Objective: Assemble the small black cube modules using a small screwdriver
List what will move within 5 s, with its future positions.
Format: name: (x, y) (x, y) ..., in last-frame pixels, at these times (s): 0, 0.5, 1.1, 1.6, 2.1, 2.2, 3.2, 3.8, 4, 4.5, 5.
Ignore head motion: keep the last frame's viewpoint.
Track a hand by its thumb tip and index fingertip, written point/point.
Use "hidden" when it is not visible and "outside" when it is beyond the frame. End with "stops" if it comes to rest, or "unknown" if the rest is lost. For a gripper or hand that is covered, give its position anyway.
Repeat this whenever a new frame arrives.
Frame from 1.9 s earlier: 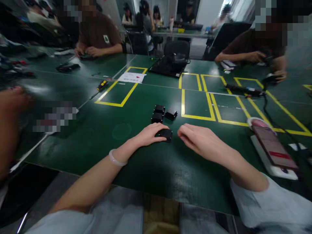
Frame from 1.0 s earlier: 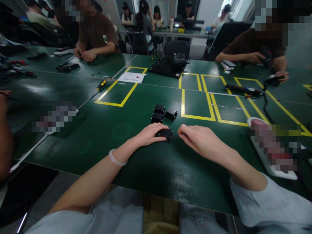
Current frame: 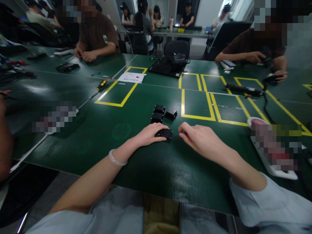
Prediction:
right hand: (181, 135)/(181, 134) (180, 136)/(181, 136) (176, 127)/(181, 127) (175, 127)/(175, 126) (175, 127)/(175, 126) (176, 128)/(175, 127) (175, 129)/(174, 128) (177, 130)/(176, 130) stops

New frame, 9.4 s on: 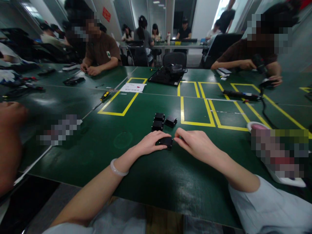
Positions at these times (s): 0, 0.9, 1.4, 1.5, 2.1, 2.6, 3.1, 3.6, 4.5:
right hand: (176, 139)/(178, 140) (177, 141)/(177, 140) (179, 144)/(178, 140) (178, 144)/(178, 140) (175, 141)/(178, 139) (177, 143)/(178, 142) (180, 144)/(179, 144) (181, 144)/(180, 145) (182, 146)/(181, 148)

